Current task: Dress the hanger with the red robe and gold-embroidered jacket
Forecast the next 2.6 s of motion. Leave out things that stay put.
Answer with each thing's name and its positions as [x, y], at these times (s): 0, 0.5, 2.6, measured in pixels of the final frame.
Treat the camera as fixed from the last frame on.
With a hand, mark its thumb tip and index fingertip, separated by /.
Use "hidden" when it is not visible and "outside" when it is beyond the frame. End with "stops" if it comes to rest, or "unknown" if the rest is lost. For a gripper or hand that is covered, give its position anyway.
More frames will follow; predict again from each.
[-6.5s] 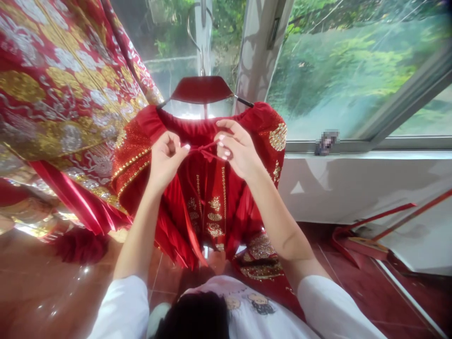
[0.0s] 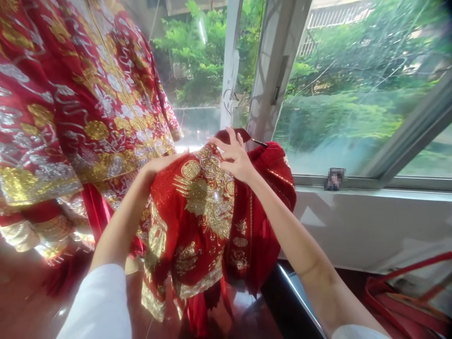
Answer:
left hand: [190, 149]/[196, 162] [199, 167]/[199, 166] [227, 147]/[231, 121]
right hand: [219, 162]/[222, 172] [254, 137]/[250, 147] [226, 143]/[218, 148]

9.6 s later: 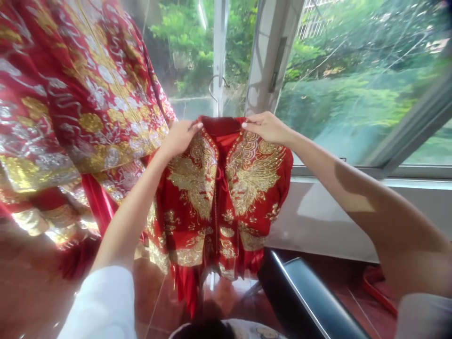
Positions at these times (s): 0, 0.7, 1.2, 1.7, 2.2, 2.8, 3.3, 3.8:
gold-embroidered red jacket: [219, 188] [226, 183] [221, 187] [226, 193] [225, 191] [226, 193] [218, 192] [219, 192]
left hand: [201, 123]/[193, 134] [192, 136]/[185, 143] [177, 143]/[176, 152] [174, 151]/[171, 151] [186, 211]/[185, 202] [206, 207]/[209, 213] [174, 189]/[178, 191] [198, 204]/[197, 197]
right hand: [237, 125]/[236, 131] [250, 128]/[246, 131] [264, 151]/[256, 138] [285, 143]/[280, 142] [243, 206]/[242, 197] [237, 215]/[232, 210] [229, 141]/[241, 129] [240, 151]/[245, 137]

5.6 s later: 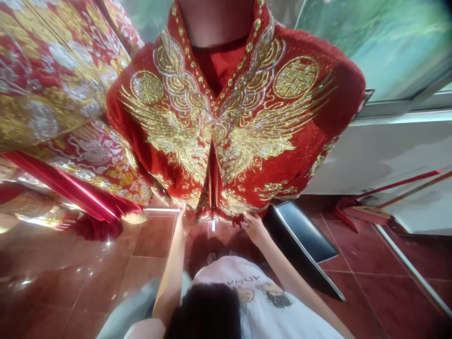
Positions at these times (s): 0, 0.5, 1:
left hand: [186, 204]/[189, 207] [210, 223]/[207, 223] [217, 223]/[208, 213]
right hand: [249, 208]/[246, 206] [232, 227]/[233, 222] [226, 231]/[229, 228]

